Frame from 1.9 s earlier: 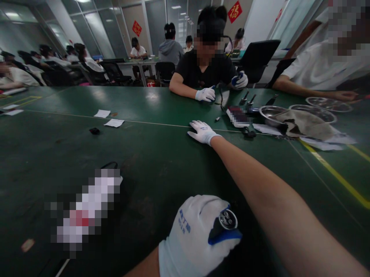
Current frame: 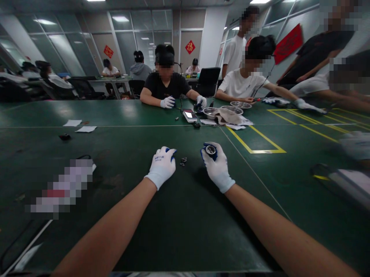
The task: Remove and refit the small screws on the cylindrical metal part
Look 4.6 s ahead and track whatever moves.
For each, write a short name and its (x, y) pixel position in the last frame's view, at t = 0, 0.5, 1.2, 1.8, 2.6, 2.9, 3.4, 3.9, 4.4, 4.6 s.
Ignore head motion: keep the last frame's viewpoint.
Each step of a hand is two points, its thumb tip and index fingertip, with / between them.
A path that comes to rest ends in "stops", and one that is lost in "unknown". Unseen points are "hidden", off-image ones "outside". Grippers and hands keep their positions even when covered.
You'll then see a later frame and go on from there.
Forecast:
cylindrical metal part: (211, 151) (206, 156) (172, 158) (164, 152) stops
left hand: (173, 158)/(176, 152) (177, 160)/(179, 157) (176, 162)/(175, 154) (168, 156)/(165, 151) (169, 156)/(167, 152) stops
right hand: (201, 150)/(204, 146) (197, 156)/(199, 152) (188, 156)/(186, 143) (185, 159)/(183, 158) (196, 177)/(194, 173) (196, 172)/(195, 171) (260, 152)/(260, 151) (193, 156)/(191, 148) (188, 157)/(182, 152) (188, 158)/(182, 157)

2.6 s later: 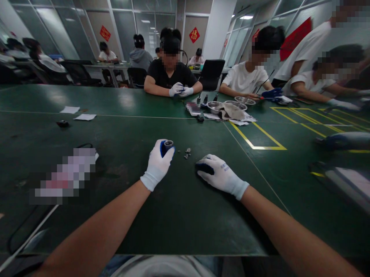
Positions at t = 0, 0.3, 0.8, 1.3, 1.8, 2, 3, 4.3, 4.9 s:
cylindrical metal part: (168, 145) (169, 144) (168, 144) (168, 144) (170, 145) (169, 145) (169, 144) (170, 143) (171, 128)
short black screwdriver: hidden hidden hidden hidden (240, 136) (240, 136) (240, 136) (233, 127) (235, 123)
left hand: (173, 147)/(170, 144) (173, 147)/(170, 144) (173, 147)/(171, 144) (173, 146)/(170, 144) (174, 147)/(171, 145) (174, 147)/(171, 146) (173, 146)/(171, 145) (170, 147)/(171, 137) (169, 131)/(173, 125)
right hand: (198, 170)/(195, 165) (198, 164)/(196, 164) (260, 148)/(259, 147) (195, 149)/(193, 141) (189, 150)/(184, 145) (190, 151)/(183, 150) (277, 151)/(288, 150) (228, 129)/(234, 128) (229, 124)/(237, 121)

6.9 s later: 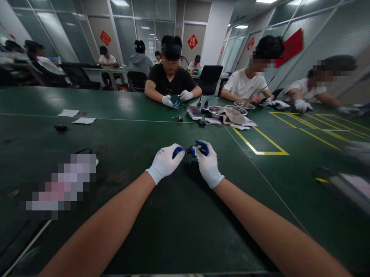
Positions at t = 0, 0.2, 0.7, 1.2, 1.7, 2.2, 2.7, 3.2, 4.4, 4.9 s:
short black screwdriver: (194, 150) (193, 150) (192, 148) (182, 147) (176, 133) (171, 122) (167, 120) hidden hidden hidden
left hand: (184, 153)/(182, 152) (186, 158)/(187, 150) (185, 153)/(187, 144) (180, 150)/(181, 141) (173, 132)/(172, 130) (171, 124)/(169, 122) (163, 118)/(160, 119) (164, 115)/(157, 110) (186, 151)/(191, 149) (180, 159)/(181, 152)
right hand: (192, 147)/(195, 142) (192, 146)/(196, 142) (189, 148)/(192, 143) (204, 143)/(206, 141) (203, 147)/(201, 139) (195, 151)/(189, 140) (197, 149)/(195, 134) (197, 148)/(197, 134) (199, 145)/(202, 138) (198, 149)/(198, 139)

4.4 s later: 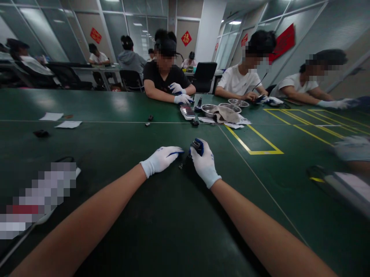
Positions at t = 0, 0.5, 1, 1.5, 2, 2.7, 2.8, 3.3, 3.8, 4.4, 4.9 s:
cylindrical metal part: (196, 146) (194, 148) (190, 151) (188, 156) (186, 158) (183, 163) (184, 163) (184, 164) (185, 161) (188, 158) (189, 157)
left hand: (178, 154)/(184, 151) (171, 162)/(173, 155) (171, 160)/(174, 158) (169, 156)/(172, 150) (176, 158)/(176, 151) (182, 166)/(184, 165) (181, 166)/(184, 166) (182, 167)/(184, 167) (183, 162)/(181, 157) (175, 165)/(174, 162) (171, 164)/(172, 161)
right hand: (191, 147)/(194, 139) (190, 152)/(190, 141) (187, 155)/(185, 151) (184, 160)/(182, 155) (182, 163)/(181, 158) (179, 168)/(180, 165) (179, 169)/(180, 166) (180, 169)/(179, 166) (181, 166)/(181, 164) (184, 161)/(183, 158) (184, 164)/(184, 156)

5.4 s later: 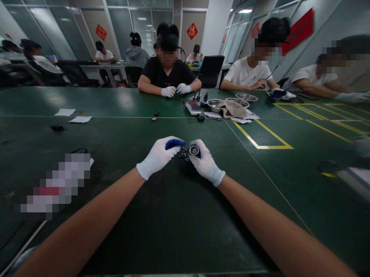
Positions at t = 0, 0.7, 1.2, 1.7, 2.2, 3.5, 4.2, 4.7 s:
cylindrical metal part: (194, 151) (193, 155) (193, 155) (194, 152) (194, 152) (192, 152) (167, 137) (171, 138)
left hand: (180, 148)/(184, 143) (190, 157)/(191, 157) (190, 153)/(189, 148) (179, 158)/(179, 156) (186, 149)/(190, 144) (191, 159)/(191, 145) (168, 137)/(166, 135) (173, 138)/(171, 137)
right hand: (189, 154)/(190, 150) (185, 158)/(188, 157) (187, 158)/(188, 155) (189, 155)/(189, 152) (188, 157)/(191, 153) (185, 156)/(192, 137) (183, 158)/(184, 154) (193, 141)/(194, 142)

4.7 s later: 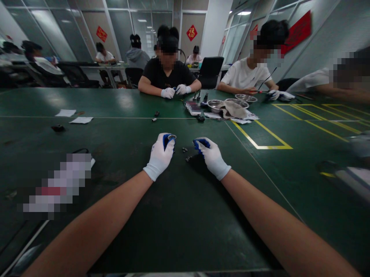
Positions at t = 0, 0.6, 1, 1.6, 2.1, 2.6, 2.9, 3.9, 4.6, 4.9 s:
cylindrical metal part: (171, 138) (172, 139) (174, 140) (175, 140) (176, 141) (176, 141) (177, 141) (177, 142) (176, 140) (178, 142)
left hand: (173, 138)/(171, 137) (176, 139)/(172, 138) (176, 140)/(174, 138) (177, 141)/(175, 139) (177, 142)/(176, 139) (178, 142)/(176, 139) (178, 142)/(176, 139) (179, 142)/(177, 140) (178, 141)/(176, 139) (179, 146)/(177, 139)
right hand: (193, 141)/(195, 142) (203, 135)/(206, 137) (218, 130)/(222, 134) (196, 150)/(194, 149) (188, 157)/(186, 147) (192, 155)/(193, 144) (196, 153)/(201, 138) unknown

